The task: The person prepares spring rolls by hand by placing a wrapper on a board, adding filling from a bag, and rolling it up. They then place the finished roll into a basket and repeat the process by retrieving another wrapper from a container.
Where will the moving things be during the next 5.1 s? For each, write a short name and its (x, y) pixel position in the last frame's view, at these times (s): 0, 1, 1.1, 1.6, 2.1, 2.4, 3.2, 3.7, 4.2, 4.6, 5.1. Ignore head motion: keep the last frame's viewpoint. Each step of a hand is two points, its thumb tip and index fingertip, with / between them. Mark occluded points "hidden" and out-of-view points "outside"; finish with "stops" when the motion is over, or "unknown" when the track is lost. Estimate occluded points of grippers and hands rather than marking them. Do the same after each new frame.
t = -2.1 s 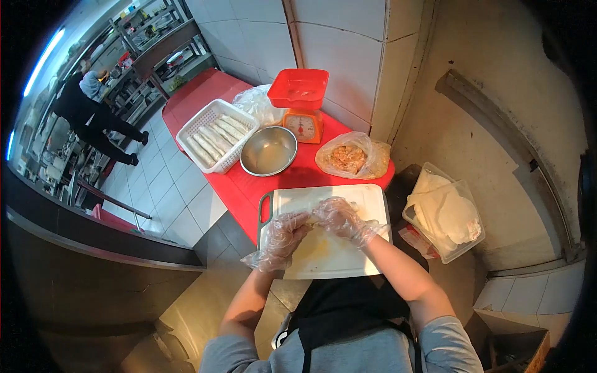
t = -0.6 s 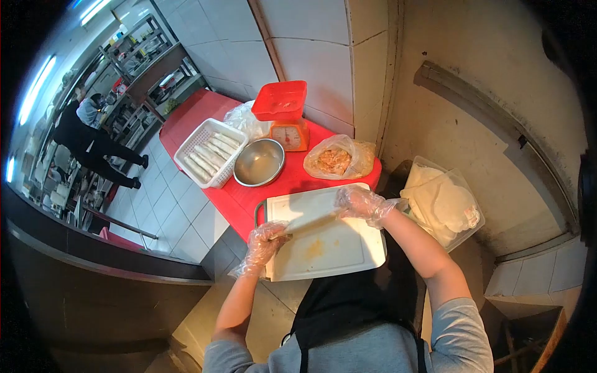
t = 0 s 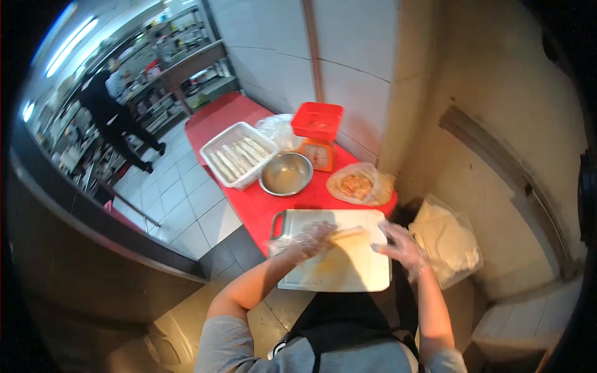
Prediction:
rolled spring roll: (334, 237) (226, 172) (221, 167) stops
clear plastic lid topped with a white bag: (445, 242) (437, 232) (439, 234) (440, 237) (442, 239) (445, 240) (467, 260) (465, 267) (446, 247) (445, 235) (445, 235)
thin white spring roll wrapper sheet: hidden hidden hidden hidden hidden hidden hidden (438, 224) (357, 235) (334, 251) (314, 235)
left hand: (331, 250)/(337, 227) (226, 158)/(223, 159) (223, 157)/(220, 158) (247, 163)/(248, 163) (245, 167)/(235, 158) (266, 196)/(263, 185) (418, 226)/(422, 218) (442, 200)/(441, 197) (332, 183)/(347, 193) (322, 235)/(330, 223) (271, 182)/(301, 192)
right hand: (378, 250)/(384, 224) (440, 268)/(436, 260) (443, 278)/(440, 266) (451, 282)/(443, 271) (448, 281)/(444, 274) (450, 286)/(449, 287) (482, 284)/(481, 284) (478, 294)/(476, 294) (463, 273)/(467, 272) (360, 240)/(361, 200) (345, 219)/(345, 216)

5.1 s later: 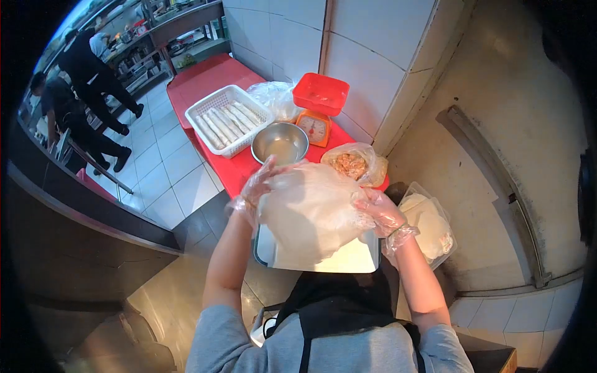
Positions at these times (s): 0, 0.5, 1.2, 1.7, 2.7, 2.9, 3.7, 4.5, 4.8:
thin white spring roll wrapper sheet: (310, 213) (321, 228) stops
handful of orange filling: hidden hidden hidden hidden (357, 172) (359, 171) (348, 165) (359, 162) (335, 173)
left hand: (273, 154)/(304, 168) (295, 204)/(297, 190) (290, 211)/(290, 195) (299, 219)/(303, 207) (298, 218)/(302, 208) (299, 218)/(303, 207) (299, 218)/(303, 208) (303, 206)/(303, 194) (318, 158)/(338, 156)
right hand: (353, 201)/(350, 197) (356, 220)/(358, 198) (347, 181)/(349, 177) (345, 171)/(354, 151) (360, 169)/(361, 168) (360, 167)/(361, 167) (343, 165)/(342, 160) (370, 152)/(361, 150) (329, 176)/(330, 165)

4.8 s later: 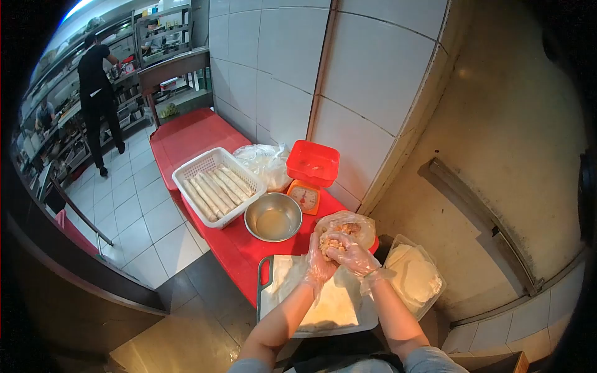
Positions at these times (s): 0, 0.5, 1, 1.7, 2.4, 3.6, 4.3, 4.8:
handful of orange filling: (332, 245) (328, 255) (319, 180) (320, 167) stops
left hand: (315, 232)/(334, 228) (316, 235)/(334, 235) (333, 187)/(324, 174) (358, 238)/(365, 226) (357, 248)/(359, 247) (329, 240)/(324, 236) (330, 166)/(329, 171) (313, 153)/(308, 156)
right hand: (329, 250)/(328, 238) (331, 270)/(327, 244) (412, 295)/(416, 286) (440, 326)/(443, 320) (442, 334)/(445, 329) (434, 346)/(438, 343) (428, 343)/(431, 339) (428, 349)/(433, 344)

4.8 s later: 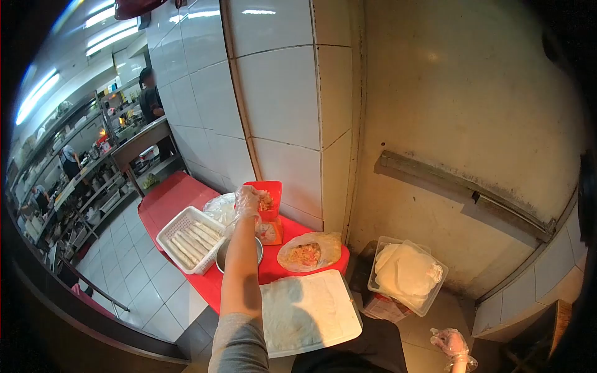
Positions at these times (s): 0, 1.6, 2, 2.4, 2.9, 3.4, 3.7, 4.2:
handful of orange filling: (264, 200) (266, 202) (259, 186) (303, 299) (297, 321) (296, 323) (293, 326) (293, 328)
left hand: (259, 190)/(256, 194) (272, 201)/(265, 193) (267, 184)/(264, 187) (312, 307)/(311, 293) (302, 328)/(302, 312) (295, 332)/(291, 318) (293, 327)/(289, 317) (290, 335)/(288, 325)
right hand: (432, 343)/(439, 336) (427, 343)/(431, 336) (427, 333)/(430, 328) (327, 317)/(324, 291) (310, 324)/(298, 315) (302, 328)/(297, 321) stops

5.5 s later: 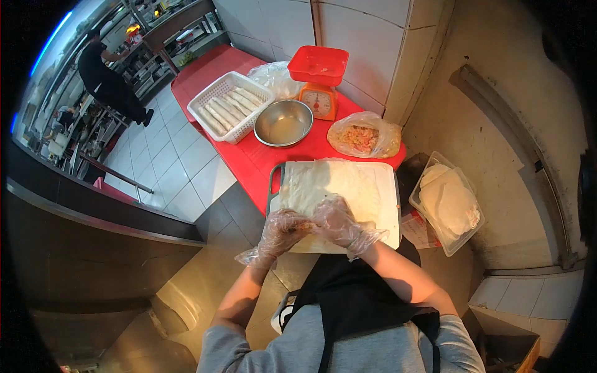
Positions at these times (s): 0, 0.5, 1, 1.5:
left hand: (310, 232)/(308, 222) (302, 236)/(298, 222) (299, 239)/(298, 224) (288, 236)/(286, 224)
right hand: (314, 229)/(316, 221) (309, 228)/(313, 222) (304, 230)/(309, 222) (303, 234)/(307, 224)

